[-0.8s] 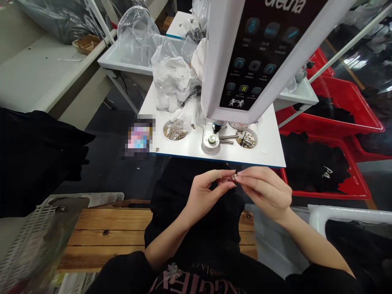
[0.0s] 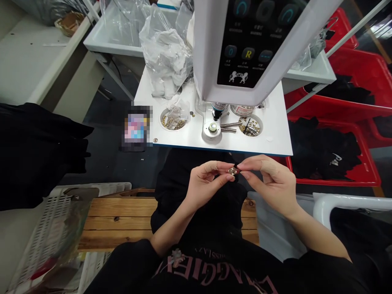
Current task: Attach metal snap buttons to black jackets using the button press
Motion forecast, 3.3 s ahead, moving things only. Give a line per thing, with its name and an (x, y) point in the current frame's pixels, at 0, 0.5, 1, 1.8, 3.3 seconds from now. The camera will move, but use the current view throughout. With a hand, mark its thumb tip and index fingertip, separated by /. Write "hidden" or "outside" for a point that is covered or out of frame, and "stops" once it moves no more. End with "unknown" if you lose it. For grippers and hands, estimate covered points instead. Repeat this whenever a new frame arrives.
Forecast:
metal snap button: (233, 171) (233, 173) (228, 150) (212, 125) (214, 124)
left hand: (235, 177)/(233, 166) (235, 175)/(238, 165) (222, 166)/(225, 159) (220, 173)/(221, 174) (220, 172)/(221, 174)
right hand: (244, 173)/(238, 169) (240, 173)/(234, 171) (231, 148)/(230, 149) (213, 123)/(216, 127) (213, 124)/(215, 125)

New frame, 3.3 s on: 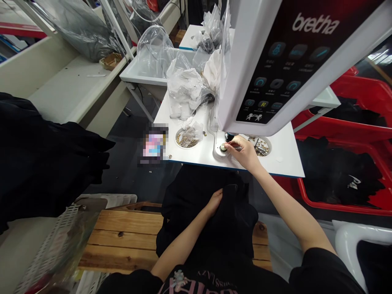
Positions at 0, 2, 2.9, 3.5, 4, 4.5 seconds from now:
black jacket: (207, 216) (248, 262) (222, 196) (219, 182) (222, 186) (223, 188)
left hand: (229, 191)/(230, 193) (217, 190)/(220, 187) (217, 147)/(213, 150) (216, 141)/(215, 144) (217, 145)/(219, 145) (217, 145)/(216, 147)
right hand: (226, 145)/(226, 146) (262, 196)/(251, 198) (234, 146)/(232, 149) (232, 142)/(232, 135) (231, 144)/(230, 138) (231, 144)/(229, 143)

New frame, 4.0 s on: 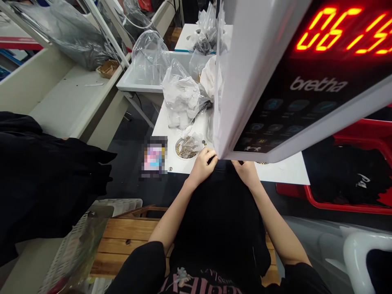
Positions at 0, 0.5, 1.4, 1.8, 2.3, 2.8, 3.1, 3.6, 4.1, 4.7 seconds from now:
black jacket: (222, 212) (223, 214) (227, 220) (223, 229) (222, 228) (222, 231) (225, 233) (221, 246) (222, 247) (222, 232)
metal snap button: hidden hidden hidden hidden hidden (225, 158) (227, 164) (228, 224) (227, 223) (226, 201)
left hand: (217, 156)/(219, 156) (217, 156)/(217, 158) (224, 162)/(222, 155) (225, 163)/(222, 157) (225, 163)/(223, 157) (225, 163)/(219, 154) (220, 172)/(220, 161) (209, 216)/(208, 225) (210, 213)/(208, 223) (208, 191)/(210, 196)
right hand: (231, 156)/(231, 148) (231, 156)/(229, 154) (231, 156)/(225, 154) (231, 156)/(229, 155) (231, 156)/(229, 155) (232, 157)/(231, 158) (236, 169)/(235, 160) (254, 217)/(250, 225) (253, 216)/(250, 224) (245, 201)/(241, 202)

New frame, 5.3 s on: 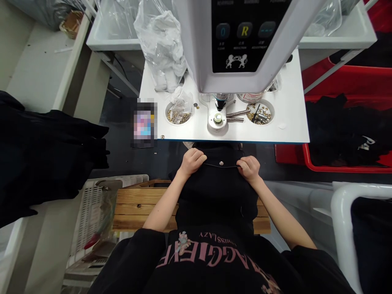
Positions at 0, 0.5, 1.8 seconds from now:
black jacket: (217, 189) (221, 190) (211, 226)
left hand: (202, 155)/(205, 160) (215, 183)/(218, 174) (194, 227)/(196, 216)
right hand: (240, 162)/(237, 165) (211, 229)/(208, 232) (220, 206)/(210, 204)

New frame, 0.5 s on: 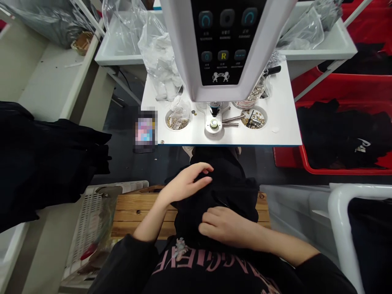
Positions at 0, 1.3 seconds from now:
black jacket: (217, 192) (208, 227)
left hand: (212, 185)/(214, 176) (192, 229)/(194, 218)
right hand: (208, 229)/(205, 233) (217, 207)/(207, 205)

